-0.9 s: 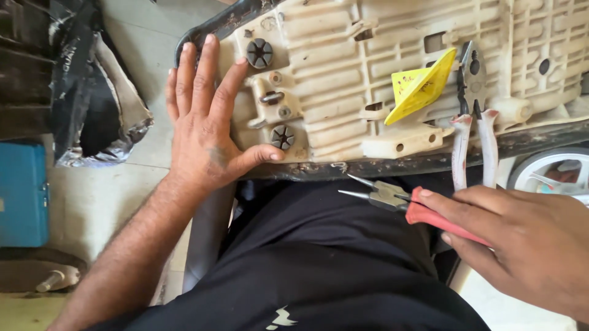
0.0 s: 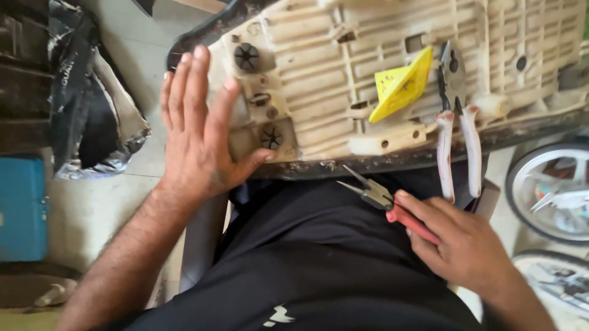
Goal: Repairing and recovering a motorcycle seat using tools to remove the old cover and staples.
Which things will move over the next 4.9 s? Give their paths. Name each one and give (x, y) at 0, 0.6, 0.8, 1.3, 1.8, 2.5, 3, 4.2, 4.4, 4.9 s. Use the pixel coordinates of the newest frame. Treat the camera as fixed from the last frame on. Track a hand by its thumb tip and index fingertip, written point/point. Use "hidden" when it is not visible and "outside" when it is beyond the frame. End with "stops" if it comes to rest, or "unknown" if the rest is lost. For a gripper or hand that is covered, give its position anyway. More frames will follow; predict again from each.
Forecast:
red-handled needle-nose pliers: (394, 210) (380, 197) (385, 199) (430, 205) (572, 71) (515, 40) (516, 32) stops
white-handled combination pliers: (457, 118) (457, 118) (457, 118) (457, 118) (457, 118) (457, 118) (453, 101) (388, 181) (387, 181) (387, 174)
left hand: (274, 156)/(227, 77) (302, 177)/(323, 117) (296, 170)/(328, 130) (304, 163)/(327, 153) (321, 161)/(308, 153) (319, 162)/(322, 149) (320, 161)/(319, 144) (297, 151)/(314, 132) (298, 150)/(314, 130) (301, 154)/(313, 131)
right hand: (412, 233)/(405, 190) (397, 222)/(373, 181) (396, 214)/(379, 182) (435, 216)/(421, 186) (533, 109)/(565, 63) (492, 101)/(523, 68) (440, 159)/(478, 106) (451, 220)/(414, 168) (447, 216)/(431, 165) (418, 202)/(427, 172)

